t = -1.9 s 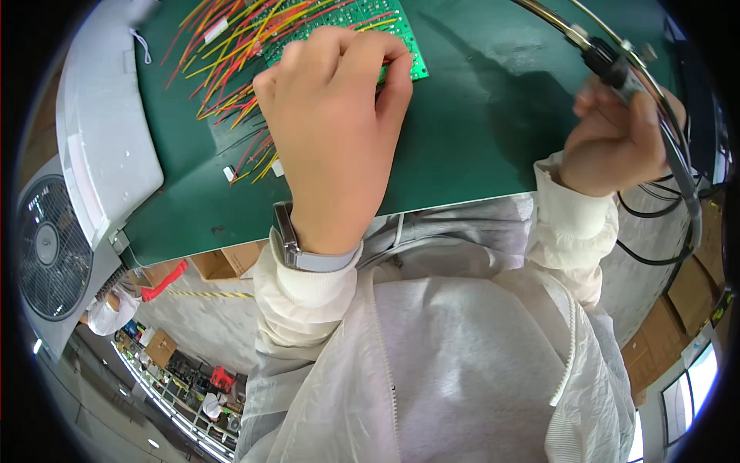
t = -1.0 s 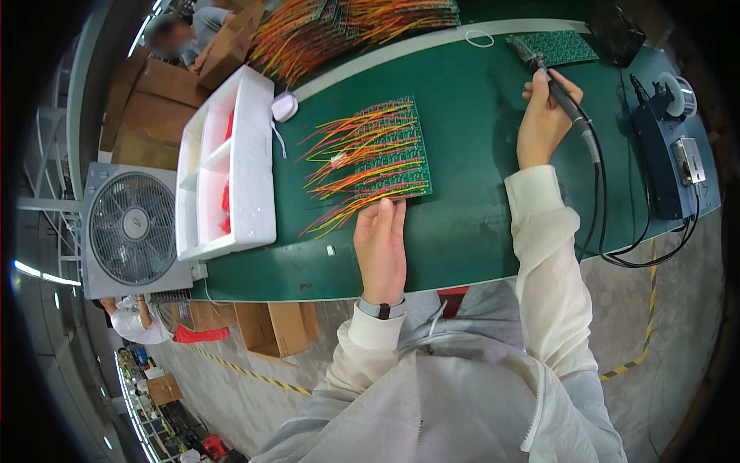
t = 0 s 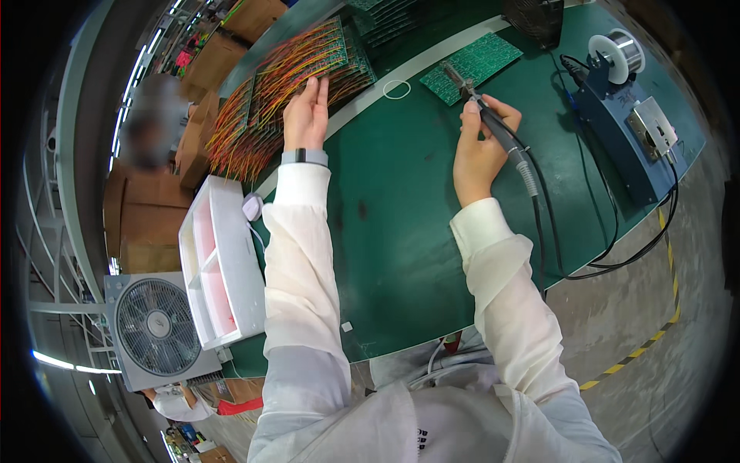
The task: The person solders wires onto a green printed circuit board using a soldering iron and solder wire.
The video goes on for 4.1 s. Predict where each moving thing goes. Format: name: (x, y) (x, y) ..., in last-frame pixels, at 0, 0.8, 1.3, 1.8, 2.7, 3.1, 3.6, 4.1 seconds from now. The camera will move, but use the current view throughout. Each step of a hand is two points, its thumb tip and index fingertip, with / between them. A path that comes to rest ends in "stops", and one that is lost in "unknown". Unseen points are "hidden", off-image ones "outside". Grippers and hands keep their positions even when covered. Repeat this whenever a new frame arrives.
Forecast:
circuit board with red and yellow wires: (312, 56) (341, 69) stops
green circuit board panel: (379, 6) (379, 6) outside outside (361, 261) (368, 269) (382, 265) (382, 265)
left hand: (310, 81)/(309, 77) (328, 88)/(341, 95) (363, 8)/(364, 15) outside (345, 320)/(334, 291) (359, 309)/(332, 286) (407, 404)/(408, 400) (389, 349)/(383, 343)

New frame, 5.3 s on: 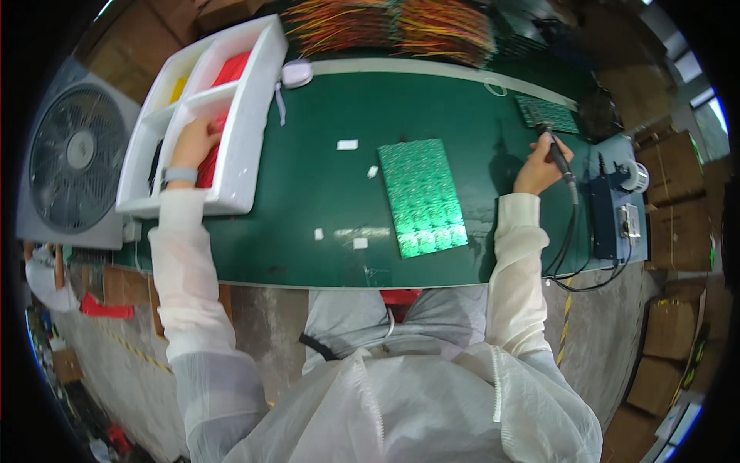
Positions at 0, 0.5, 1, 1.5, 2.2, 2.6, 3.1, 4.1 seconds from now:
soldering iron with solder feeder: (553, 148) (553, 148) (554, 149) (538, 143) (488, 140) (484, 142) (480, 145) (457, 179)
small bunch of red wires: hidden hidden (204, 125) (339, 93) (359, 134) (352, 130) (369, 118) (372, 167)
left hand: (217, 135)/(212, 131) (216, 135)/(211, 134) (203, 111)/(202, 113) (331, 106)/(325, 104) (347, 135)/(346, 130) (345, 135)/(345, 129) (370, 116)/(365, 115) (384, 167)/(384, 161)
right hand: (546, 134)/(552, 139) (546, 138)/(551, 141) (545, 137)/(551, 140) (531, 134)/(539, 137) (490, 143)/(502, 139) (488, 148)/(499, 141) (484, 150)/(496, 143) (460, 184)/(478, 172)

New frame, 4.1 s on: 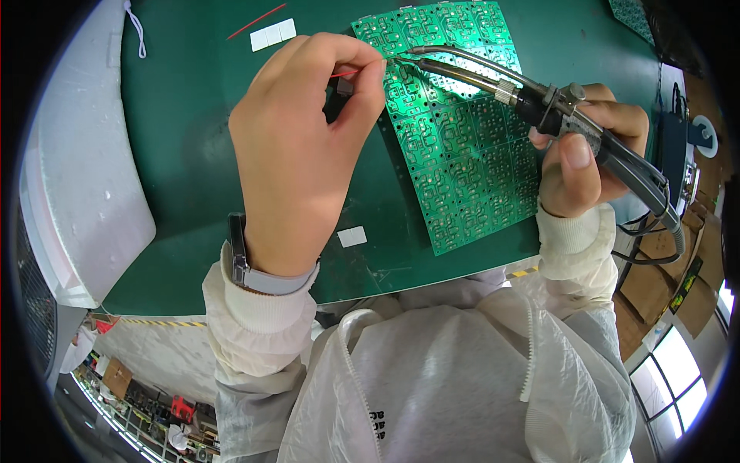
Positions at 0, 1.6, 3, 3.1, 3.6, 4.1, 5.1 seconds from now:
soldering iron with solder feeder: (549, 112) (538, 115) (564, 160) (564, 161) (552, 169) (547, 169) (548, 176)
left hand: (370, 69)/(368, 56) (371, 75)/(366, 63) (380, 114)/(377, 111) (386, 116)/(383, 113) (385, 118)/(381, 114) (379, 120)/(379, 113) (387, 122)/(392, 118)
right hand: (564, 136)/(591, 107) (550, 148)/(579, 107) (581, 193)/(603, 152) (583, 197)/(602, 152) (571, 201)/(592, 154) (565, 203)/(587, 155) (565, 217)/(588, 160)

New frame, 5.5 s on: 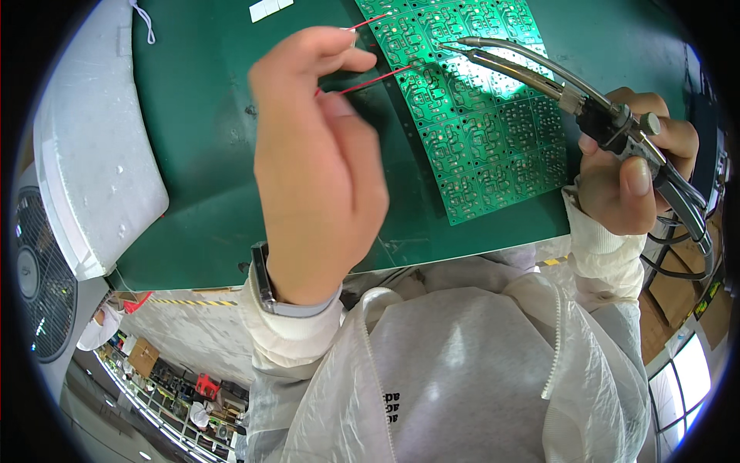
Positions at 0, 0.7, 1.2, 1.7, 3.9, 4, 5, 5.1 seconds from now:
soldering iron with solder feeder: (606, 124) (592, 148) (588, 149) (585, 151) (577, 174) stops
small bunch of red wires: (320, 94) (276, 156) (277, 114) (292, 115) hidden hidden hidden hidden
left hand: (344, 81)/(346, 45) (308, 122)/(293, 115) (284, 128)/(276, 110) (289, 129)/(288, 118) (408, 122)/(401, 109) (408, 121)/(401, 109) unknown
right hand: (638, 172)/(653, 109) (611, 188)/(635, 141) (601, 188)/(631, 142) (597, 190)/(630, 144) (600, 215)/(623, 161) (599, 215)/(622, 161) (605, 221)/(623, 165) (605, 219)/(623, 164)

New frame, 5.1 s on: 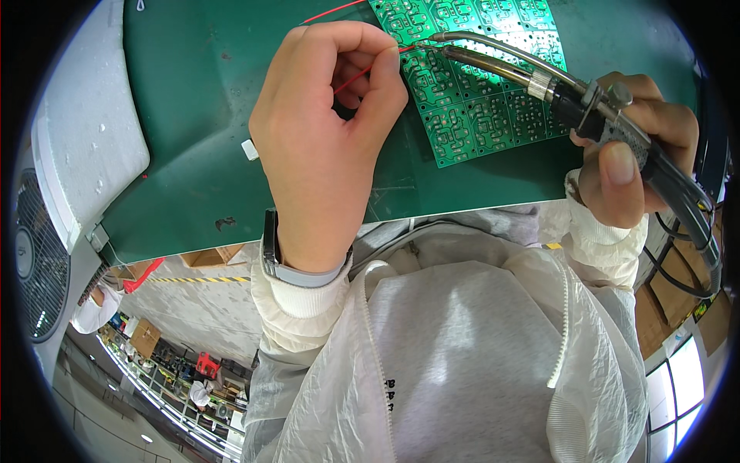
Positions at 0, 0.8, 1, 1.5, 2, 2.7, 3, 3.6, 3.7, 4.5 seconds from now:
soldering iron with solder feeder: (580, 111) (617, 138) (614, 167) (597, 166) (590, 162) (584, 170) (577, 175) (636, 129) (635, 107) (665, 69)
short red wire: hidden (319, 76) (433, 116) (393, 126) (388, 126) (390, 127) (389, 124) outside stops
right hand: (615, 162)/(630, 99) (642, 185)/(663, 121) (637, 202)/(656, 146) (623, 205)/(641, 151) (616, 199)/(633, 143) (601, 214)/(630, 158) (593, 222)/(625, 166) (661, 174)/(665, 118) (668, 163)/(674, 110) (672, 98)/(671, 74)

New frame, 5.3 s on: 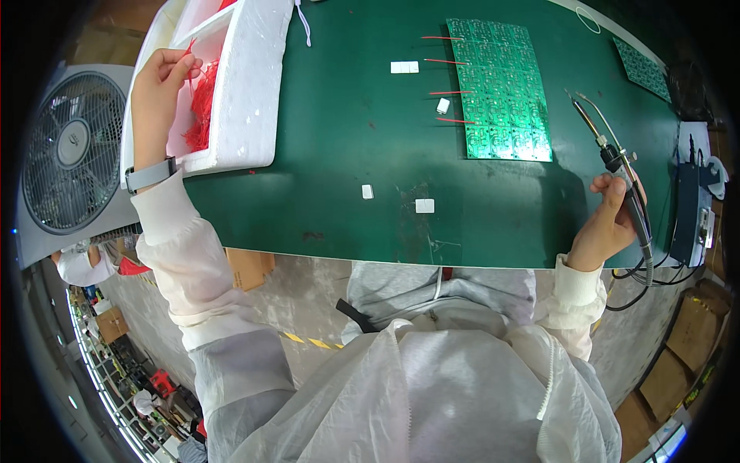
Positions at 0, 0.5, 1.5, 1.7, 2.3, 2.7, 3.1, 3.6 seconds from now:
soldering iron with solder feeder: (614, 160) (612, 162) (602, 161) (603, 162) (600, 166) (584, 185) (573, 210) (569, 208)
small bunch of red wires: (190, 56) (195, 59) (398, 64) (395, 64) (392, 57) (468, 155) (455, 156) (450, 156)
left hand: (192, 57)/(191, 61) (198, 56)/(201, 60) (394, 51)/(418, 50) (395, 49)/(418, 48) (389, 50)/(411, 45) (449, 148)/(454, 146) (463, 156)/(465, 150) (462, 157)/(464, 149)
right hand: (620, 179)/(624, 166) (618, 180)/(622, 167) (609, 179)/(617, 166) (608, 178)/(616, 166) (606, 183)/(614, 170) (588, 202)/(609, 184) (574, 225)/(602, 202) (569, 222)/(599, 199)

